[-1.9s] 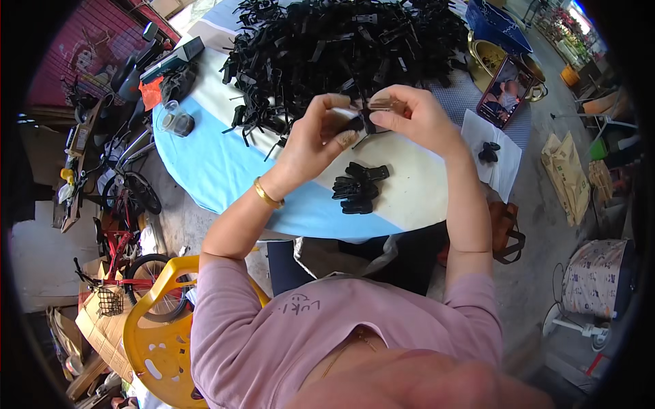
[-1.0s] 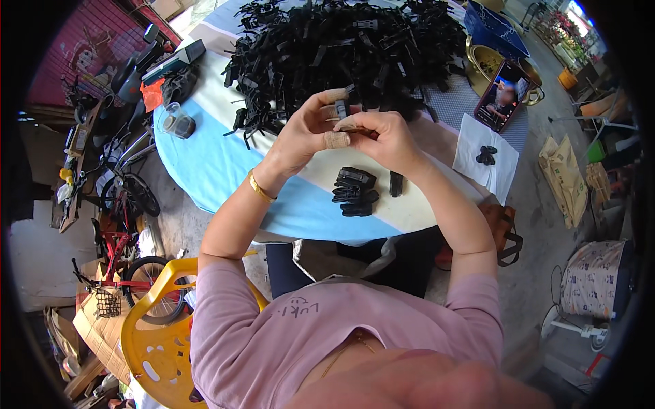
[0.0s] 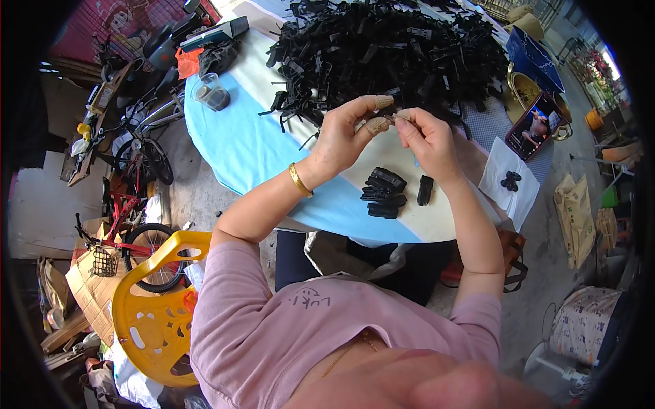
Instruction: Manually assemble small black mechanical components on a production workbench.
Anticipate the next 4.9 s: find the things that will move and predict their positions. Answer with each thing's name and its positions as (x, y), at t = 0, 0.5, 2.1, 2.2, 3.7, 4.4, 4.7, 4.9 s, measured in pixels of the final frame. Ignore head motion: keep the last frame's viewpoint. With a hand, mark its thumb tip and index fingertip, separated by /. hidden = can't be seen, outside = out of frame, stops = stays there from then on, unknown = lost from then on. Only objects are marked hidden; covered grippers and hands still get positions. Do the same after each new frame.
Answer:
blue-handled trimming tool: (407, 138) (408, 140) (412, 145) (411, 145) (415, 119) (404, 138) stops
black plastic clip: (381, 111) (380, 116) (382, 115) (381, 115) (400, 169) stops
black plastic clip: hidden hidden hidden hidden (398, 115) (374, 111) stops
left hand: (386, 125)/(388, 101) (386, 128)/(387, 110) (390, 129)/(392, 104) (389, 130)/(392, 104) (393, 146)/(390, 91) (381, 121)/(379, 100) stops
right hand: (399, 123)/(393, 123) (396, 125)/(391, 131) (400, 121)/(392, 126) (400, 122)/(392, 128) (394, 110)/(395, 102) (394, 119)/(388, 121) stops

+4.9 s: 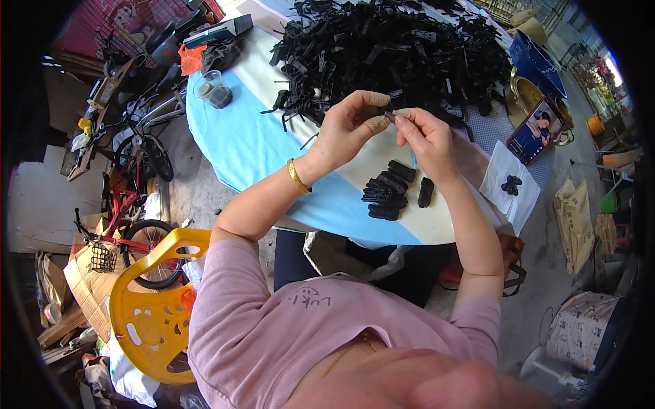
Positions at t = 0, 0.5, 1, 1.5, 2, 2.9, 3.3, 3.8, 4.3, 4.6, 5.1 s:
blue-handled trimming tool: (407, 141) (408, 144) (413, 121) (410, 144) (408, 149) (469, 106) (407, 117) (415, 135) (400, 132) (409, 147) (424, 130)
black plastic clip: (379, 110) (375, 119) (375, 112) (387, 119) (381, 118) (383, 168) stops
black plastic clip: hidden hidden hidden hidden hidden hidden (397, 118) (373, 106) (379, 118) (378, 120) (401, 128)
left hand: (386, 122)/(385, 101) (386, 126)/(386, 111) (368, 103)/(382, 89) (393, 142)/(398, 107) (388, 131)/(389, 110) (399, 163)/(406, 137) (399, 157)/(397, 95) (386, 124)/(383, 99) (387, 130)/(389, 110) (388, 132)/(387, 110) (391, 149)/(390, 91)
right hand: (399, 121)/(392, 123) (395, 125)/(390, 130) (401, 128)/(405, 120) (396, 123)/(397, 121) (398, 125)/(388, 128) (457, 112)/(461, 100) (392, 126)/(391, 115) (409, 116)/(399, 115) (396, 126)/(389, 128) (396, 126)/(390, 131) (409, 122)/(409, 113)

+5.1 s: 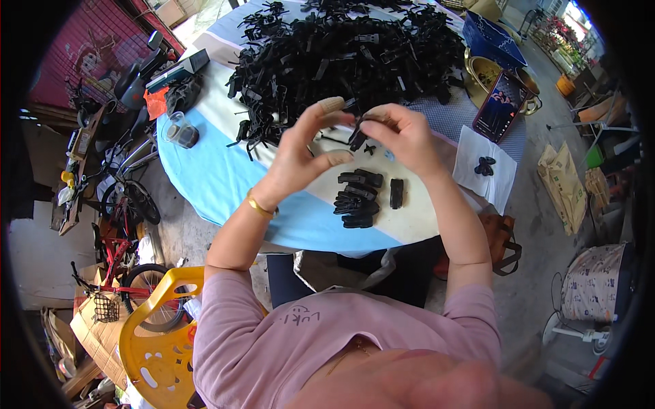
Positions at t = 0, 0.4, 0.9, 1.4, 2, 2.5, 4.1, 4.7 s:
blue-handled trimming tool: (381, 133) (379, 145) (372, 143) (364, 143) (395, 138) (412, 115) (361, 139) (363, 149)
black plastic clip: (358, 136) (357, 146) (350, 151) (339, 131) (347, 138) (356, 167) (356, 160) (356, 160)
left hand: (351, 158)/(340, 102) (336, 162)/(354, 143) (346, 162)/(350, 152) (346, 141)/(345, 122) (355, 147)/(351, 129) (361, 158)/(364, 146) (350, 144)/(341, 126) (344, 145)/(339, 137)
right hand: (365, 128)/(363, 119) (367, 141)/(358, 130) (358, 150)/(351, 139) (358, 133)/(354, 136) (389, 112)/(385, 109) (405, 126)/(411, 114) (353, 136)/(352, 136) (350, 141)/(350, 152)

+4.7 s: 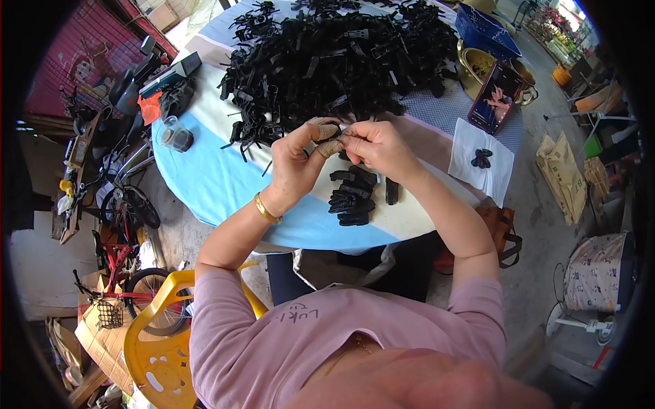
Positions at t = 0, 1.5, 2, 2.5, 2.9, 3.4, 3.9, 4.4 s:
blue-handled trimming tool: (356, 145) (362, 147) (363, 146) (395, 111) (394, 111) (358, 135) (354, 137) (363, 142)
black plastic clip: (327, 134) (326, 125) (327, 130) (351, 159) stops
left hand: (337, 142)/(332, 134) (339, 137)/(334, 114) (339, 139)/(333, 118) (353, 169)/(364, 143) (359, 168)/(365, 156) (332, 129)/(347, 117) (328, 141)/(341, 117) (345, 142)/(340, 115)
right hand: (343, 138)/(344, 149) (349, 129)/(339, 130) (348, 130)/(345, 136) (394, 115)/(399, 103) (396, 115)/(402, 108) (357, 134)/(353, 126) (359, 140)/(350, 128) (354, 126)/(345, 127)

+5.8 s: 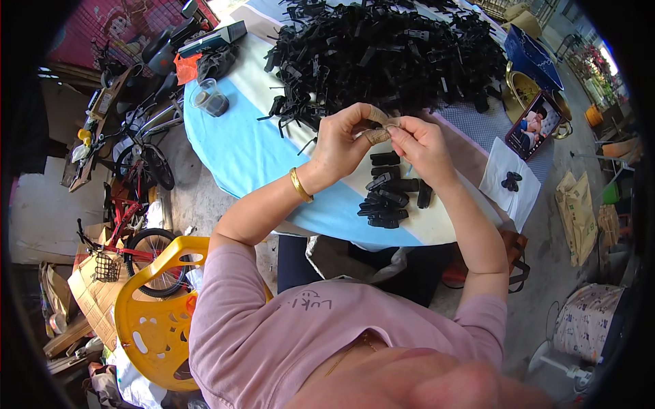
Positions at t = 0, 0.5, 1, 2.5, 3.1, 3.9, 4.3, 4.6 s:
blue-handled trimming tool: (403, 145) (394, 127) (417, 143) (428, 112) (449, 96) (407, 131) (400, 139) (401, 142)
black plastic clip: (370, 125) (378, 128) (390, 143) (392, 172) (385, 157) stops
black plastic clip: hidden hidden hidden hidden hidden (391, 139) (372, 119) (375, 122)
left hand: (386, 136)/(385, 117) (388, 148)/(385, 103) (374, 156)/(392, 139) (397, 185)/(407, 160) (397, 172)/(402, 155) (387, 153)/(384, 143) (384, 132)/(382, 105) (382, 134)/(379, 120)
right hand: (390, 129)/(382, 131) (385, 136)/(389, 122) (401, 141)/(396, 127) (423, 115)/(426, 104) (431, 92)/(441, 92) (392, 142)/(392, 134) (398, 124)/(394, 125) (392, 128)/(389, 132)

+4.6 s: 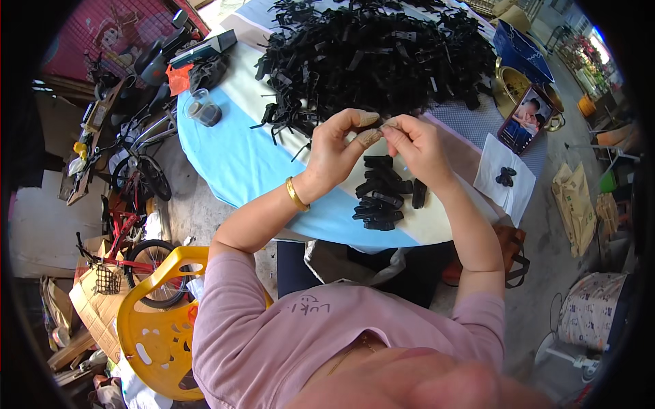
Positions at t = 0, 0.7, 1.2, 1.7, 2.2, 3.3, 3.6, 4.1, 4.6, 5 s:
blue-handled trimming tool: (395, 143) (402, 131) (399, 144) (397, 148) (423, 103) (389, 142) (401, 143) (394, 142) (389, 126) (408, 143)
black plastic clip: (368, 125) (371, 127) (370, 122) (366, 127) (390, 170) hidden hidden hidden hidden hidden
black plastic clip: hidden hidden hidden hidden hidden (374, 136) (366, 119) (364, 127) (373, 134) (387, 143)
left hand: (376, 136)/(373, 123) (362, 116)/(376, 104) (380, 137)/(377, 113) (378, 138)/(373, 119) (394, 183)/(404, 152) (375, 145)/(386, 122) (377, 134)/(375, 111) (377, 137)/(374, 119) (382, 150)/(381, 106) (374, 155)/(387, 142)
right hand: (386, 130)/(384, 134) (389, 136)/(395, 130) (390, 125)/(383, 128) (383, 131)/(375, 135) (419, 108)/(420, 99) (386, 148)/(379, 130) (393, 126)/(384, 120) (382, 129)/(376, 135) (384, 135)/(385, 124) (397, 138)/(390, 128)

